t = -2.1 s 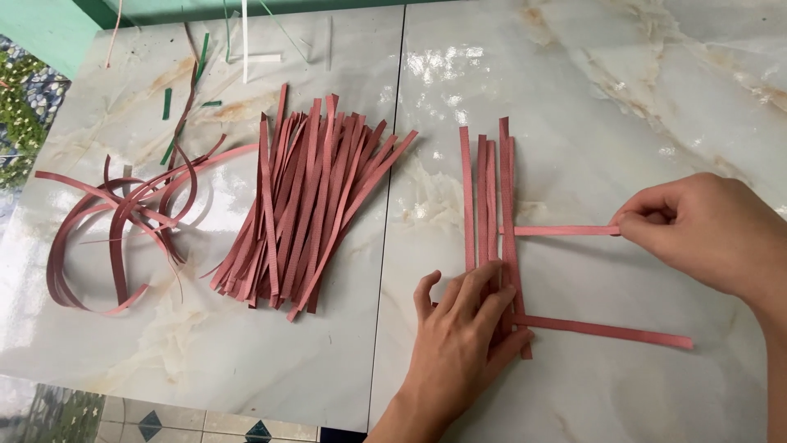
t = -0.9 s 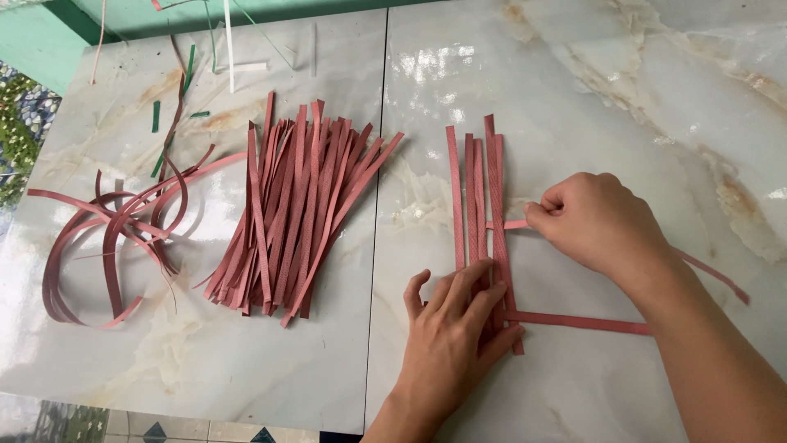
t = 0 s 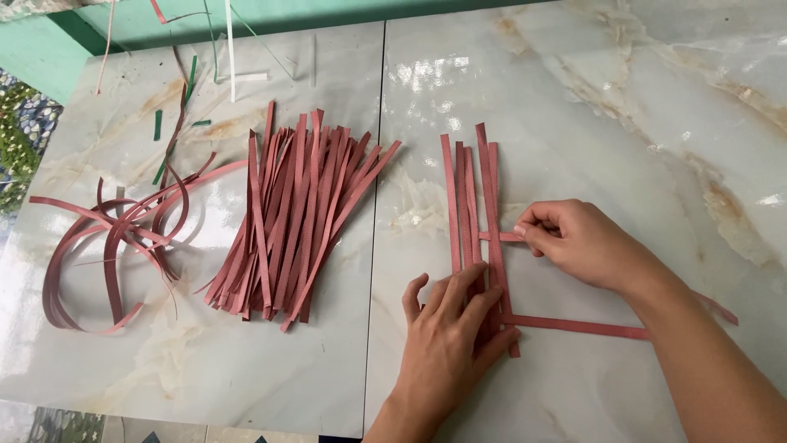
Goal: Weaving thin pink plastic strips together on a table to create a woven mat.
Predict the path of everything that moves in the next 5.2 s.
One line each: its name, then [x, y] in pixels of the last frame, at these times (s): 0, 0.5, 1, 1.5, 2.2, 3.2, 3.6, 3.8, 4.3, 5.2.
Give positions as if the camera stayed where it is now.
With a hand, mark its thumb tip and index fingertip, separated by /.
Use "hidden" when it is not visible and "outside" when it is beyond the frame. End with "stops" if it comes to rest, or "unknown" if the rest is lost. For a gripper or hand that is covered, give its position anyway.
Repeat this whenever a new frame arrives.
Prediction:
pink plastic strip: [567, 326] [567, 326] [567, 326] [567, 326] [567, 326] [567, 326] [567, 326] [567, 326] [567, 326] [542, 330]
pink plastic strip: [510, 236] [505, 248] [507, 250] [505, 230] [503, 238] [547, 250] [542, 272] [538, 285] [531, 296] [534, 297]
left hand: [515, 327]/[498, 295] [518, 333]/[489, 275] [498, 305]/[484, 275] [505, 307]/[473, 278] [503, 308]/[476, 278] [502, 310]/[478, 279] [505, 313]/[470, 263] [505, 313]/[465, 258] [508, 313]/[466, 258] [502, 335]/[486, 288]
right hand: [519, 227]/[536, 256] [513, 242]/[529, 269] [516, 246]/[540, 274] [512, 225]/[554, 239] [513, 236]/[511, 255] [522, 267]/[513, 243] [528, 279]/[511, 274] [534, 294]/[512, 280] [537, 330]/[522, 296] [513, 341]/[507, 301]

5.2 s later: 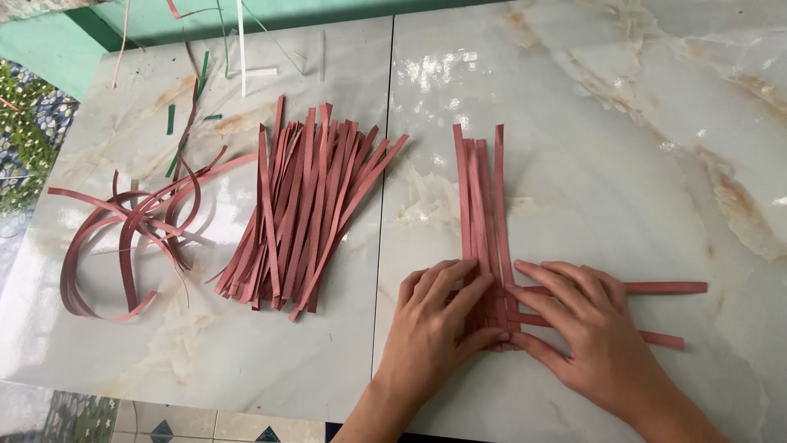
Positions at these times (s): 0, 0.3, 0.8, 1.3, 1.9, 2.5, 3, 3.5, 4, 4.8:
pink plastic strip: [539, 290] [535, 290] [520, 291] [546, 293] [563, 292] [557, 292] [563, 300] [557, 303] [564, 302] [566, 307]
left hand: [505, 328]/[490, 280] [507, 328]/[487, 279] [469, 318]/[477, 277] [463, 316]/[470, 289] [471, 321]/[458, 298] [476, 324]/[457, 290] [487, 334]/[483, 287] [501, 331]/[493, 290] [501, 331]/[493, 291] [290, 231]/[282, 221]
right hand: [517, 334]/[511, 294] [517, 336]/[510, 292] [528, 331]/[511, 289] [537, 322]/[518, 287] [534, 310]/[519, 287] [530, 315]/[521, 296] [528, 318]/[523, 304] [532, 326]/[508, 295] [521, 332]/[516, 298] [634, 349]/[620, 336]

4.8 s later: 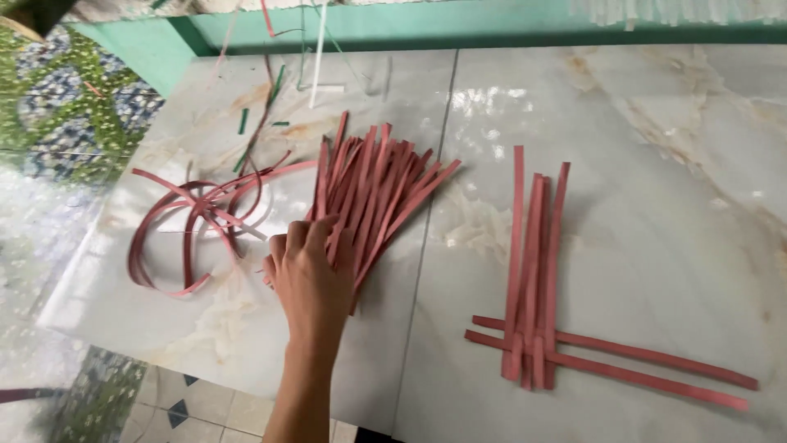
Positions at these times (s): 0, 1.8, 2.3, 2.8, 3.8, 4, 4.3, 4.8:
pink plastic strip: hidden hidden outside [555, 415] [647, 302] [637, 288] [589, 275] [580, 275]

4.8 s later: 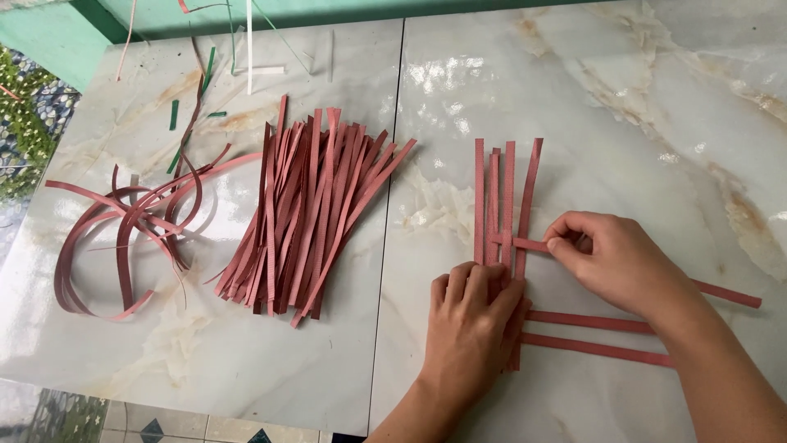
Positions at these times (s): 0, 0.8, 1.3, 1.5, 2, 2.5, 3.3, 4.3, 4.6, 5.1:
pink plastic strip: [573, 345] [573, 345] [573, 345] [573, 345] [573, 345] [573, 345] [573, 345] [576, 365] [557, 358] [562, 336]
pink plastic strip: [582, 321] [582, 321] [582, 321] [582, 321] [582, 321] [582, 321] [582, 321] [577, 331] [574, 329] [564, 324]
pink plastic strip: [541, 246] [539, 239] [533, 236] [531, 240] [643, 259] [552, 263] [552, 308] [567, 301] stops
left hand: [516, 296]/[515, 291] [514, 296]/[516, 280] [514, 295]/[514, 286] [514, 293]/[513, 287] [514, 293]/[515, 278] [513, 291]/[514, 285] [489, 298]/[483, 258] [469, 319]/[468, 319] [478, 324]/[466, 324] [480, 328]/[467, 301]
right hand: [554, 242]/[549, 259] [553, 241]/[552, 256] [555, 236]/[551, 255] [544, 236]/[543, 251] [526, 239]/[522, 249] [550, 268]/[540, 260] [555, 323]/[538, 284] [575, 327]/[569, 315] [566, 354]/[565, 319] [573, 341]/[568, 315]

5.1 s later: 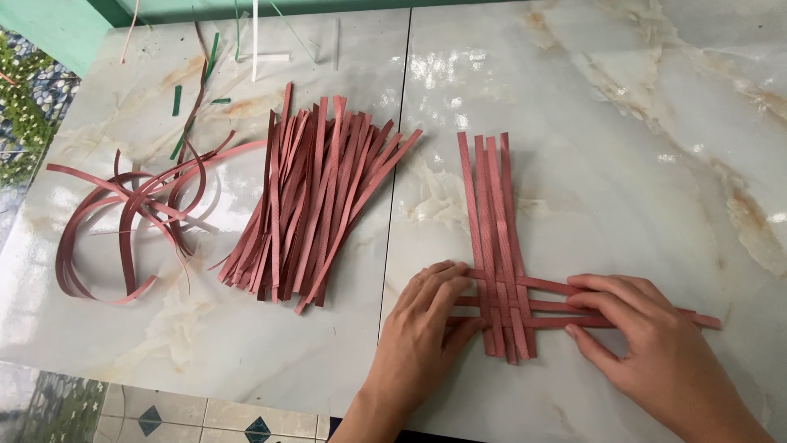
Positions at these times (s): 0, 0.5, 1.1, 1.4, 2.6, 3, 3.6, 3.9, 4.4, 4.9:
pink plastic strip: [566, 322] [565, 324] [560, 341] [561, 334] [552, 320] [541, 325] [520, 326] [448, 307] stops
pink plastic strip: [571, 308] [563, 308] [563, 326] [543, 315] [527, 306] [527, 311] [520, 312] [448, 291] stops
pink plastic strip: [567, 289] [563, 282] [553, 283] [554, 284] [552, 286] [559, 289] [555, 296] [608, 309] [601, 307] [600, 306]
left hand: [483, 316]/[471, 289] [483, 312]/[472, 301] [474, 311]/[468, 298] [482, 316]/[464, 313] [477, 306]/[465, 300] [481, 320]/[475, 304] [465, 318]/[463, 312] [458, 316]/[435, 284] [429, 301]/[428, 306] [434, 303]/[433, 311]
right hand: [573, 331]/[569, 305] [574, 334]/[567, 306] [545, 345]/[543, 297] [543, 337]/[542, 311] [544, 327]/[545, 310] [547, 328]/[536, 309] [535, 328]/[528, 319] [500, 313]/[485, 288] [496, 310]/[479, 293] [497, 313]/[478, 292]

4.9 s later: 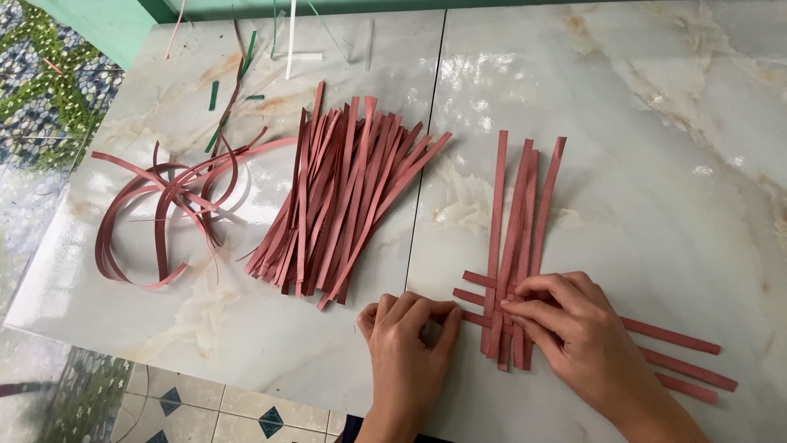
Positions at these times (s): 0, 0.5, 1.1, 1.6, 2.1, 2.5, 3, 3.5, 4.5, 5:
woven bunch of pink strips: [516, 253] [518, 254] [518, 254] [518, 255] [516, 256] [516, 258] [520, 256] [543, 221] stops
pink plastic strip: [473, 319] [467, 315] [557, 340] [573, 350] [582, 342] [578, 347] [581, 344] [599, 310] stops
pink plastic strip: [470, 297] [471, 294] [477, 299] [579, 334] [586, 325] [575, 327] [583, 325] [605, 296] stops
pink plastic strip: [632, 325] [643, 331] [650, 331] [575, 310] [577, 301] [566, 302] [575, 302] [602, 273] stops
pink plastic strip: hidden hidden hidden hidden hidden hidden hidden hidden [655, 324] [740, 372]
left hand: [456, 309]/[455, 317] [479, 327]/[471, 282] [482, 337]/[496, 268] [477, 339]/[480, 250] [480, 330]/[484, 258] [493, 342]/[495, 266] [486, 339]/[481, 268] [329, 222]/[321, 220] unknown
right hand: [520, 324]/[502, 301] [536, 334]/[504, 303] [533, 344]/[501, 308] [546, 358]/[549, 273] [554, 352]/[556, 266] [538, 352]/[546, 261] [543, 353]/[549, 266] [565, 316]/[587, 256] [617, 402]/[585, 414] [613, 397]/[601, 398]

